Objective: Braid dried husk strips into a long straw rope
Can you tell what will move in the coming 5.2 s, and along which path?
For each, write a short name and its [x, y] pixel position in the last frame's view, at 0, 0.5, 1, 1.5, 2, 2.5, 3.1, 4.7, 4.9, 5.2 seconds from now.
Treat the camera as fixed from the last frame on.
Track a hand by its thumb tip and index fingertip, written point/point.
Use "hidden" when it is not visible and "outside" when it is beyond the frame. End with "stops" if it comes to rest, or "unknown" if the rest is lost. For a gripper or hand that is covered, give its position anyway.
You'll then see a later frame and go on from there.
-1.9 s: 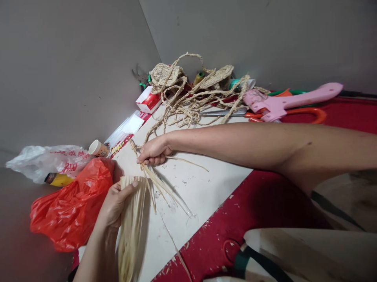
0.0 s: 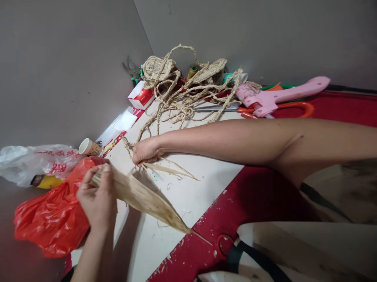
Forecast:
braided straw rope: [129, 149] [129, 149] [129, 150] [128, 150] [127, 154] [126, 155] [126, 158] [126, 156] [126, 157] [123, 152]
wide dried husk leaf: [147, 201] [127, 226] [104, 254] [81, 253] stops
narrow husk strip: hidden [112, 202] [152, 220] [137, 215] [131, 181] [134, 227] [135, 231] [140, 221] [140, 232] [140, 244]
right hand: [137, 165]/[140, 166] [138, 167]/[141, 169] [138, 167]/[141, 169] [135, 164]/[137, 169] [130, 163]/[137, 169] [130, 163]/[136, 169] [129, 166]/[138, 170] [129, 169]/[134, 173] [131, 171]/[137, 172] [131, 171]/[137, 169]

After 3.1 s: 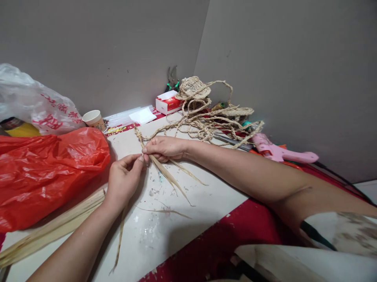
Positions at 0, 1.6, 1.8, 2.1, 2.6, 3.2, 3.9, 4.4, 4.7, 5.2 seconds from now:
narrow husk strip: [122, 223] [129, 215] [126, 227] [124, 241] [145, 210] [163, 183] [180, 180] [181, 175] [183, 174] [190, 174]
left hand: [145, 158]/[147, 158] [142, 158]/[137, 145] [142, 161]/[135, 139] [147, 163]/[140, 137] [153, 167]/[145, 141] [146, 157]/[138, 147] [143, 162]/[143, 159] [139, 160]/[138, 153] [148, 160]/[149, 161] [144, 160]/[138, 167]
right hand: [140, 151]/[147, 160] [138, 155]/[142, 161] [138, 157]/[147, 161] [139, 158]/[149, 158] [141, 157]/[147, 158] [140, 156]/[143, 159] [144, 162]/[147, 163] [146, 160]/[146, 164] [145, 160]/[147, 163] [148, 163]/[151, 163]

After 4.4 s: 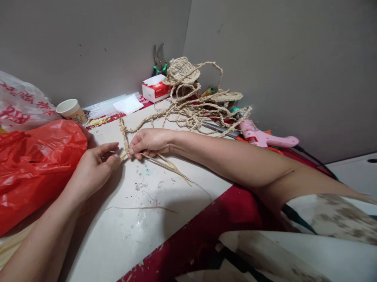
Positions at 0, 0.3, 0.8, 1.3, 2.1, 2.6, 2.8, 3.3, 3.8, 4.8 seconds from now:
narrow husk strip: [168, 167] [169, 166] [177, 166] [178, 167] hidden hidden hidden hidden hidden hidden
left hand: [123, 155]/[122, 147] [132, 154]/[133, 155] [128, 155]/[122, 163] [133, 155]/[123, 162] [133, 154]/[125, 162] [132, 156]/[123, 161] [130, 152]/[119, 161] [129, 154]/[121, 160] [133, 155]/[129, 160] unknown
right hand: [130, 154]/[130, 159] [130, 154]/[132, 158] [133, 158]/[136, 158] [137, 157]/[136, 157] [140, 151]/[138, 154] [132, 165]/[136, 172] [132, 162]/[136, 166] [121, 140]/[134, 151] [122, 153]/[138, 157] [124, 157]/[125, 160]

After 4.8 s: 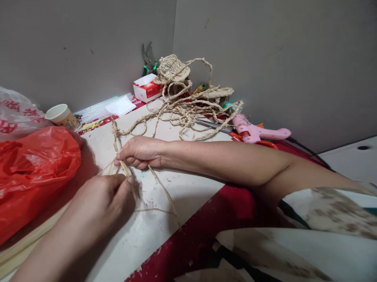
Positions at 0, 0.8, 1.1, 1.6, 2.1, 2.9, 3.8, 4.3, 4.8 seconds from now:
right hand: [117, 161]/[118, 165] [127, 164]/[129, 169] [129, 161]/[130, 166] [125, 174]/[132, 181] [117, 174]/[134, 181] [112, 160]/[128, 162] [120, 163]/[121, 168] [124, 165]/[128, 169] [131, 163]/[135, 167]

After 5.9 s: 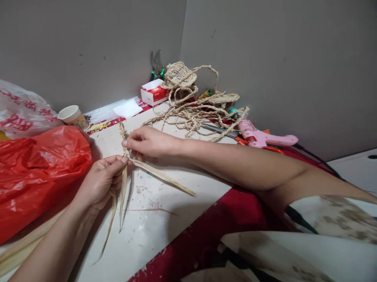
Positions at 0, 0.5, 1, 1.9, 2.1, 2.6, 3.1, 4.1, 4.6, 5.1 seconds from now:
wide dried husk leaf: [25, 249] [25, 249] [25, 249] [25, 249] [25, 249] [25, 249] [25, 249] [25, 249] [46, 235] [61, 225]
left hand: [130, 158]/[126, 167] [134, 166]/[135, 167] [130, 175]/[127, 178] [135, 160]/[132, 169] [134, 160]/[130, 168] [136, 160]/[131, 172] [138, 161]/[132, 170] [125, 164]/[120, 174] unknown
right hand: [120, 146]/[131, 154] [120, 160]/[139, 164] [119, 162]/[131, 167] [132, 163]/[135, 168] [137, 165]/[139, 171] [137, 160]/[143, 168] [147, 194]/[159, 198] [134, 156]/[145, 160] stops

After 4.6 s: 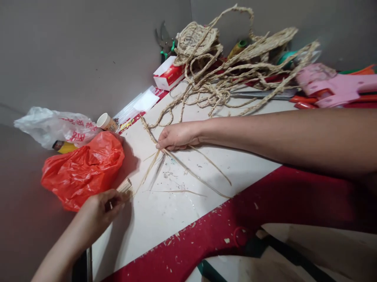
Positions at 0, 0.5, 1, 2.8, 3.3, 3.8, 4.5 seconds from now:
wide dried husk leaf: [112, 204] [117, 201] [154, 202] [176, 204] hidden hidden [122, 188]
right hand: [156, 148]/[169, 147] [156, 148]/[169, 148] [155, 146]/[165, 151] [155, 144]/[158, 147] [153, 144]/[158, 152] [153, 145]/[163, 151] [152, 145]/[163, 150]

